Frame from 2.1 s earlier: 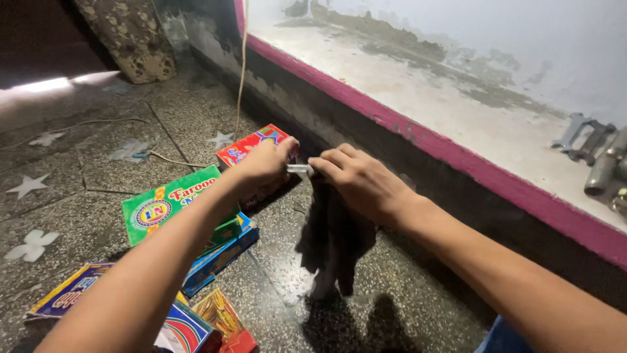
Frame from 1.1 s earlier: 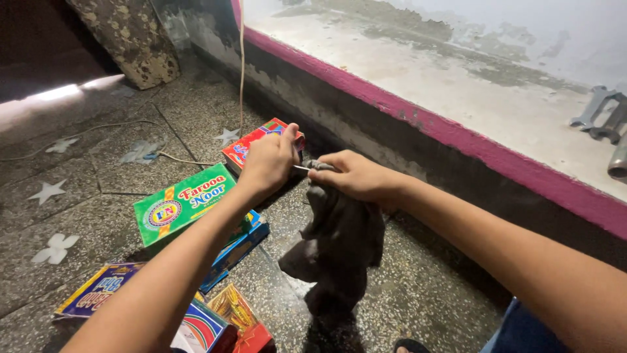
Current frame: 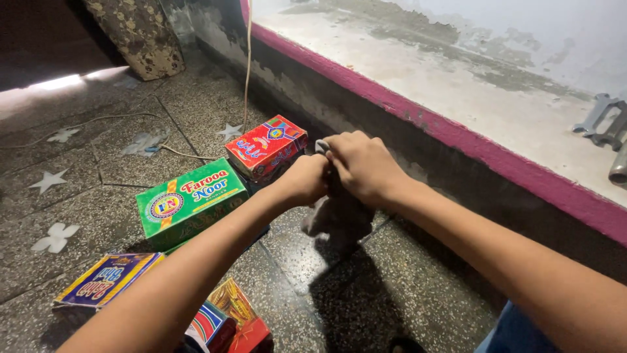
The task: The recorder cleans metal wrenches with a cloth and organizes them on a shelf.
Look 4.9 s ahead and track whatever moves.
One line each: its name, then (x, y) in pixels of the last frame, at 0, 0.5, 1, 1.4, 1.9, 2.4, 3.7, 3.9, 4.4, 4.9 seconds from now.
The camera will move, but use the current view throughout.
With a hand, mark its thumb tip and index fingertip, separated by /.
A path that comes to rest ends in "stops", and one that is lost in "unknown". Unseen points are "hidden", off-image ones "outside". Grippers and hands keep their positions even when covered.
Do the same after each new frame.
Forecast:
dark gray cloth: (340, 211) (369, 224) (375, 215) (372, 219) (379, 202) (377, 191) (341, 199) (340, 208) (340, 182) (349, 202)
silver open-ended wrench: (322, 157) (337, 175) (330, 159) (328, 171) (346, 152) (288, 129) (343, 130) (356, 134) (312, 161) (338, 173)
left hand: (330, 182)/(327, 177) (339, 178)/(310, 195) (337, 168)/(329, 182) (325, 158)/(320, 181) (337, 130)/(322, 160) (266, 123)/(273, 149) (319, 134)/(321, 161) (333, 138)/(335, 168) (292, 151)/(284, 175) (332, 148)/(320, 187)
right hand: (330, 155)/(325, 144) (346, 143)/(353, 153) (337, 158)/(336, 159) (332, 164)/(343, 167) (366, 114)/(376, 140) (421, 93)/(415, 114) (335, 142)/(330, 145) (348, 137)/(340, 143) (344, 121)/(342, 127) (356, 147)/(359, 145)

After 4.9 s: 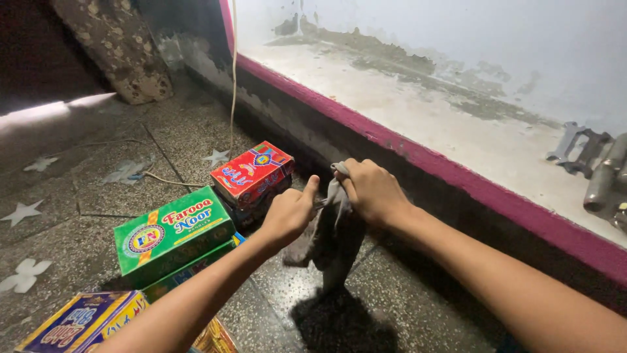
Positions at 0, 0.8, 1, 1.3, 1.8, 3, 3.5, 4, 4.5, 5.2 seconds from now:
dark gray cloth: (333, 230) (346, 232) (338, 243) (420, 279) stops
silver open-ended wrench: (320, 203) (311, 192) (316, 186) (325, 174) (345, 148) (474, 103) (533, 104) (568, 118) (575, 121) (587, 121)
left hand: (314, 178)/(303, 217) (292, 176)/(284, 216) (298, 171)/(291, 210) (306, 163)/(302, 203) (325, 149)/(325, 187) (460, 138)/(442, 128) (522, 134)/(500, 129) (568, 142)/(537, 137) (580, 142)/(545, 138) (596, 139)/(555, 139)
right hand: (337, 177)/(340, 175) (350, 197)/(346, 187) (350, 198)/(344, 186) (352, 180)/(347, 167) (371, 136)/(365, 133) (520, 96)/(521, 73) outside/(622, 88) (625, 145)/(594, 141) outside/(609, 147) outside/(602, 150)

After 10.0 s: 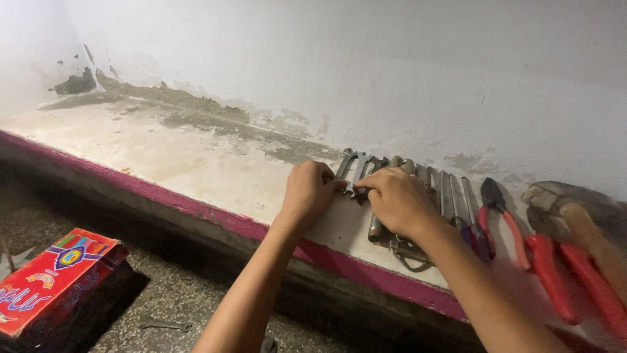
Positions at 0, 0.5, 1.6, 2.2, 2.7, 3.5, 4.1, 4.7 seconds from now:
dark gray cloth: (268, 346) (268, 346) (268, 346) (268, 346) (268, 346) outside outside outside
left hand: (343, 182)/(333, 180) (331, 159)/(325, 169) (225, 158)/(222, 168) (84, 267)/(79, 267) outside outside outside (50, 339)/(45, 294)
right hand: (374, 187)/(359, 187) (371, 174)/(363, 162) (242, 180)/(241, 167) (86, 287)/(94, 279) outside outside outside (24, 310)/(35, 296)

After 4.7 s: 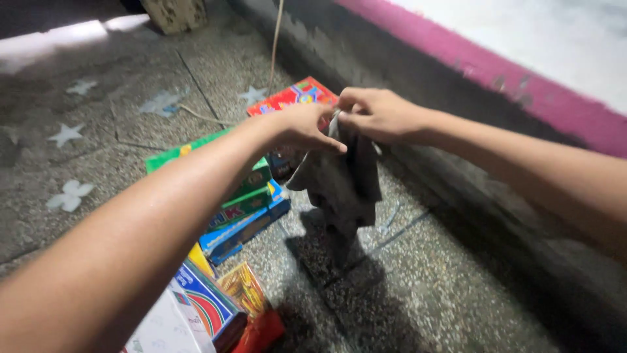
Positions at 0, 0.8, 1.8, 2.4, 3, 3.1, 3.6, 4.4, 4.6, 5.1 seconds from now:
dark gray cloth: (341, 176) (312, 150) (306, 100) (300, 100) (323, 66) (324, 45) (283, 80) outside (313, 101) (312, 112)
left hand: (341, 152)/(336, 116) (310, 48)/(305, 29) (252, 72)/outside (245, 94)/(229, 21) (246, 108)/(241, 31) (255, 108)/(245, 33) (230, 116)/(226, 49) (253, 74)/(231, 38) (246, 112)/(230, 72) (227, 93)/(203, 34)
right hand: (344, 117)/(344, 110) (326, 73)/(316, 67) outside (325, 20)/(316, 8) outside outside (314, 4)/outside (298, 7)/outside (325, 45)/(306, 22) (337, 25)/(324, 28)

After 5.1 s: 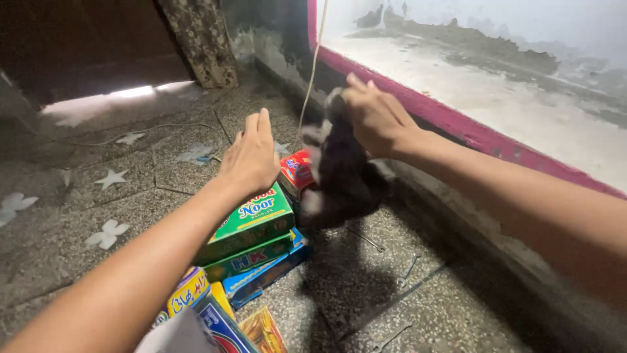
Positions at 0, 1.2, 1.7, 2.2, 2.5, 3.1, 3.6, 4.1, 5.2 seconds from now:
dark gray cloth: (339, 169) (318, 166) (321, 218) (316, 233) (314, 235) (310, 239) (316, 219) (342, 231) (295, 257)
silver open-ended wrench: (366, 239) (366, 239) (366, 239) (366, 239) (362, 231) (358, 229) (365, 211) (396, 189) (379, 228)
left hand: (273, 153)/(260, 108) (301, 148)/(304, 135) (324, 189)/(316, 186) (318, 207)/(310, 198) (321, 208)/(312, 198) (319, 210)/(310, 200) (321, 183)/(303, 177) (344, 165)/(355, 165) (299, 157)/(281, 170)
right hand: (366, 104)/(354, 105) (330, 118)/(332, 118) (391, 195)/(391, 194) (382, 227)/(378, 226) (371, 240)/(377, 235) (374, 236)/(374, 236) (380, 214)/(379, 212) (397, 199)/(386, 187) (380, 228)/(398, 218)

